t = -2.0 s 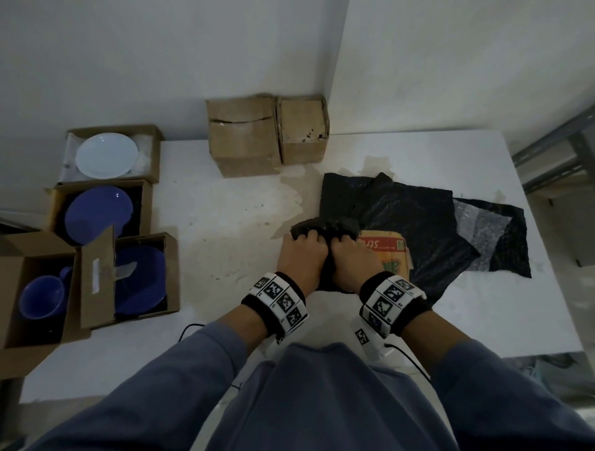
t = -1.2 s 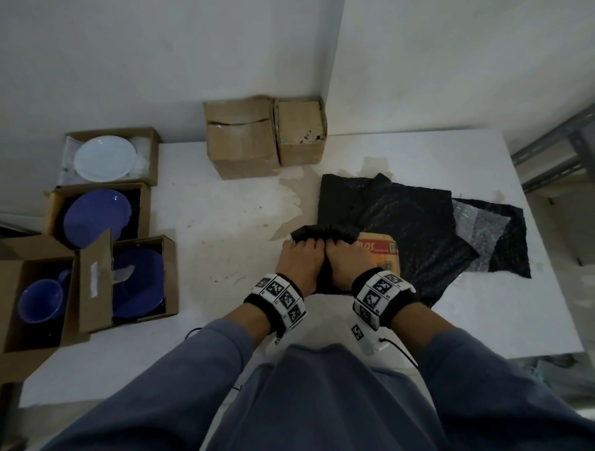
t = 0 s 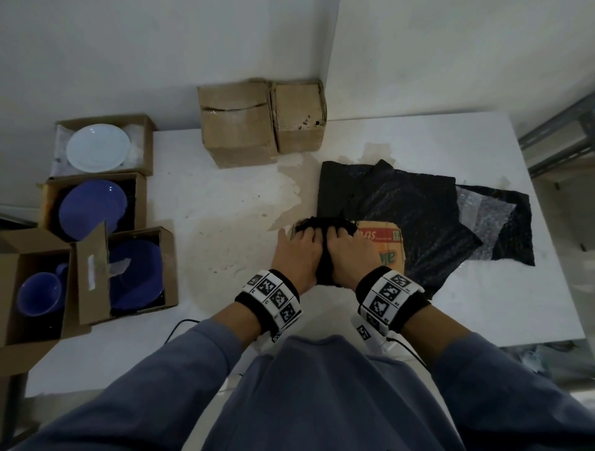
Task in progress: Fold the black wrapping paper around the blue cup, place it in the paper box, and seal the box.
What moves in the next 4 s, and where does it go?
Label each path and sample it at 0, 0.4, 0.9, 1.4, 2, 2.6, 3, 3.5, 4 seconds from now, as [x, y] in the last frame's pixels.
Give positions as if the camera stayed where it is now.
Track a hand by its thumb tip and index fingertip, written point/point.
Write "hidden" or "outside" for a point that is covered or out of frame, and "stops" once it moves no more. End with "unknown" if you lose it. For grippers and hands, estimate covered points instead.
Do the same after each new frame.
small cardboard box with orange printed flap: [340, 253] [340, 250] [338, 252] [338, 253] [337, 252] [338, 251] [330, 256] [307, 276] [308, 277]
black wrapping paper bundle: [324, 246] [324, 247] [324, 250] [323, 252] [322, 252] [324, 251] [323, 255] [303, 256] [302, 250]
left hand: [322, 272]/[319, 231] [323, 271]/[319, 229] [318, 272]/[319, 225] [321, 270]/[320, 233] [325, 276]/[320, 228] [323, 274]/[322, 228] [294, 264]/[297, 247] [287, 261]/[280, 235] [302, 277]/[306, 259]
right hand: [330, 258]/[332, 235] [325, 253]/[329, 234] [321, 257]/[329, 232] [328, 256]/[332, 237] [326, 258]/[330, 236] [326, 258]/[329, 237] [342, 238]/[337, 228] [331, 274]/[329, 265] [312, 267]/[316, 255]

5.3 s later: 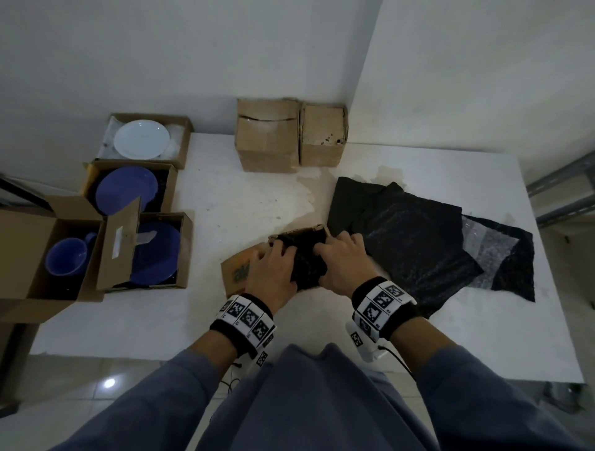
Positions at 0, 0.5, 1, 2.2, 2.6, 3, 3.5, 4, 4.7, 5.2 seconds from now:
black wrapping paper bundle: [305, 258] [304, 255] [303, 257] [304, 257] [303, 257] [303, 254] [304, 256] [305, 255] [303, 255] [300, 273]
left hand: [295, 277]/[293, 250] [297, 273]/[296, 247] [299, 279]/[297, 255] [300, 278]/[295, 238] [294, 277]/[291, 248] [301, 278]/[293, 246] [305, 281]/[292, 247] [305, 278]/[292, 244] [302, 278]/[293, 249] [281, 282]/[273, 275]
right hand: [322, 273]/[320, 257] [319, 271]/[310, 246] [306, 277]/[306, 244] [300, 270]/[309, 244] [298, 275]/[309, 245] [296, 273]/[306, 248] [300, 273]/[295, 241] [302, 274]/[309, 246] [301, 273]/[306, 252] [303, 289]/[320, 279]

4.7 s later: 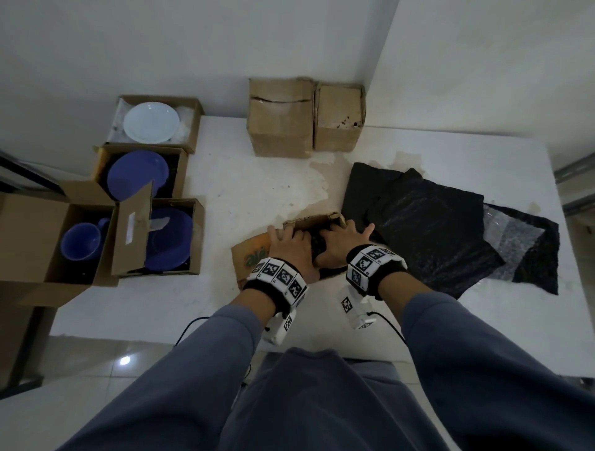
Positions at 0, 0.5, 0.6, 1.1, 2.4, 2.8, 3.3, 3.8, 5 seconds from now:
small cardboard box with orange printed flap: [307, 247] [308, 257] [306, 261] [318, 266] [325, 277] [327, 274] stops
black wrapping paper bundle: [317, 244] [314, 262] [312, 264] [317, 270] hidden hidden hidden hidden hidden
left hand: [316, 267]/[307, 238] [296, 271]/[287, 264] [294, 271]/[281, 270] [282, 244]/[270, 226] [328, 310]/[305, 253] [329, 309]/[306, 253] [336, 308]/[306, 249] [336, 294]/[303, 245] [334, 301]/[304, 247]
right hand: [315, 262]/[320, 240] [318, 279]/[335, 268] [324, 265]/[332, 254] [338, 258]/[344, 246] [339, 282]/[351, 262] [340, 290]/[349, 258] [344, 293]/[356, 268] [343, 297]/[355, 272] [332, 294]/[356, 277]

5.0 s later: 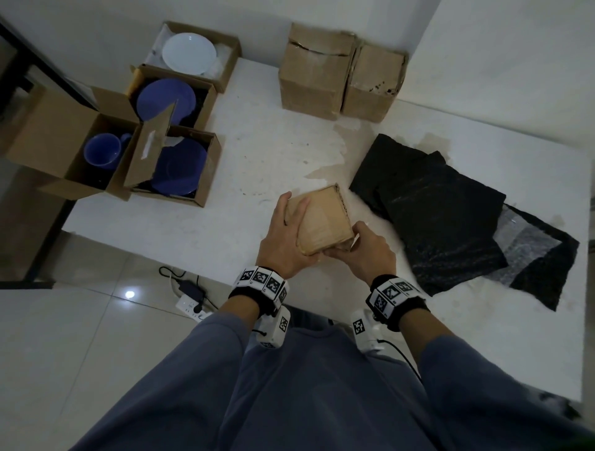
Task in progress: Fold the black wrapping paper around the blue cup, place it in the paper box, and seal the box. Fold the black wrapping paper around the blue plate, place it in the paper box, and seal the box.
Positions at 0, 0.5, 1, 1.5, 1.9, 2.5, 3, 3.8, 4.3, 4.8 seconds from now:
small cardboard box with orange printed flap: [322, 221] [322, 222] [310, 183] [277, 127] [263, 100] [251, 80] [256, 46] [254, 53] stops
Malkist cardboard box: [177, 166] [177, 166] [177, 166] [177, 166] [177, 166] [177, 166] [177, 166] [182, 155] [219, 170] [329, 218]
blue plate: [178, 167] [178, 167] [178, 167] [178, 167] [178, 167] [178, 167] [178, 167] [192, 155] [220, 177] [332, 229]
left hand: [323, 257]/[306, 198] [323, 257]/[307, 197] [315, 218]/[309, 180] [274, 158]/[274, 121] [276, 122]/[261, 95] [264, 97]/[253, 77] [262, 69]/[274, 50] [186, 142]/[171, 114] [190, 164]/[191, 165] [280, 175]/[278, 161]
right hand: [322, 250]/[351, 241] [324, 251]/[351, 238] [331, 198]/[346, 191] [344, 194]/[350, 190] [341, 196]/[350, 194] [338, 195]/[350, 193] [339, 194]/[350, 191] [313, 191]/[319, 192] [313, 202]/[318, 202] [339, 223]/[339, 224]

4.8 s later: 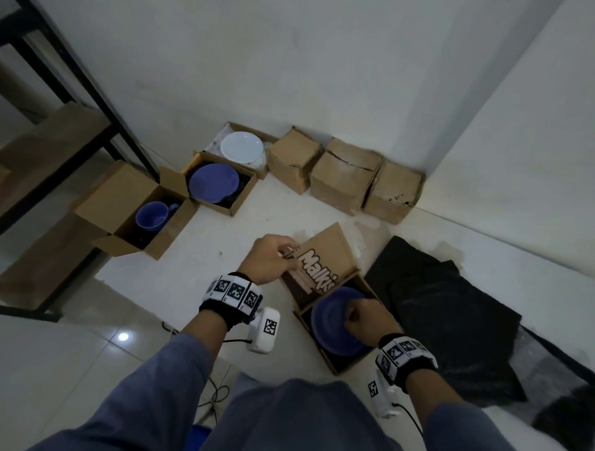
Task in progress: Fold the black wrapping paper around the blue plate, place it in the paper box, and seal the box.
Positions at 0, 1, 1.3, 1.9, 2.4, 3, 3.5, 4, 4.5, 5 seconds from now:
Malkist cardboard box: [338, 312] [337, 303] [343, 303] [353, 304] [339, 293] [349, 292] stops
black wrapping paper sheet: [453, 335] [453, 335] [453, 335] [453, 324] [360, 304] [348, 312] [336, 320] [338, 320] [334, 318] [336, 316]
left hand: [299, 266]/[299, 252] [309, 273]/[303, 265] [310, 273]/[303, 268] [312, 276]/[302, 274] [301, 277]/[283, 265] [300, 290]/[300, 271] [290, 297]/[291, 277] [290, 320]/[273, 298] [284, 312]/[273, 291] [329, 339]/[334, 311]
right hand: [348, 319]/[348, 319] [344, 342]/[342, 325] [379, 311]/[382, 315] [418, 319]/[419, 314] [332, 318]/[323, 306] [318, 321]/[324, 317] [384, 301]/[385, 294] [378, 298]/[394, 279] [394, 294]/[390, 290] [353, 322]/[358, 294]

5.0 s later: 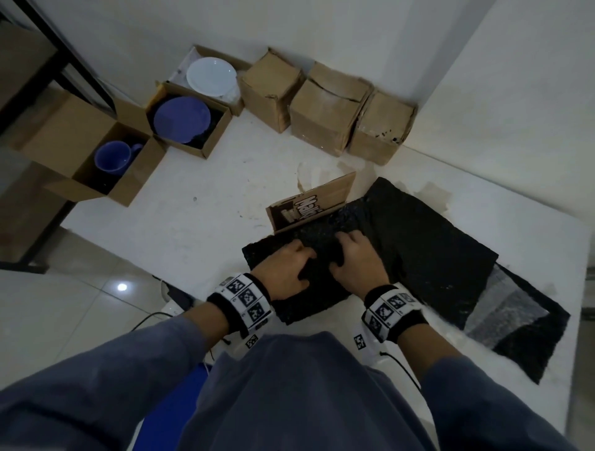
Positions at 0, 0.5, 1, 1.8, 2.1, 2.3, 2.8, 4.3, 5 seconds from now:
Malkist cardboard box: [316, 232] [316, 232] [316, 232] [322, 227] [321, 224] [320, 222] [318, 224] [315, 224] [309, 221]
black wrapping paper sheet: [316, 259] [323, 248] [322, 248] [315, 246] [314, 246] [314, 247] [315, 247] [312, 248] [310, 247]
left hand: [307, 280]/[314, 253] [311, 285]/[306, 238] [300, 283]/[303, 235] [288, 269]/[298, 226] [289, 268]/[300, 223] [291, 272]/[299, 222] [291, 267]/[294, 221] [306, 255]/[298, 224] [303, 250]/[299, 231]
right hand: [332, 263]/[338, 236] [327, 278]/[333, 234] [344, 264]/[333, 232] [339, 262]/[329, 222] [337, 258]/[324, 220] [336, 258]/[325, 219] [338, 261]/[331, 216] [309, 251]/[336, 217] [307, 242]/[332, 215]

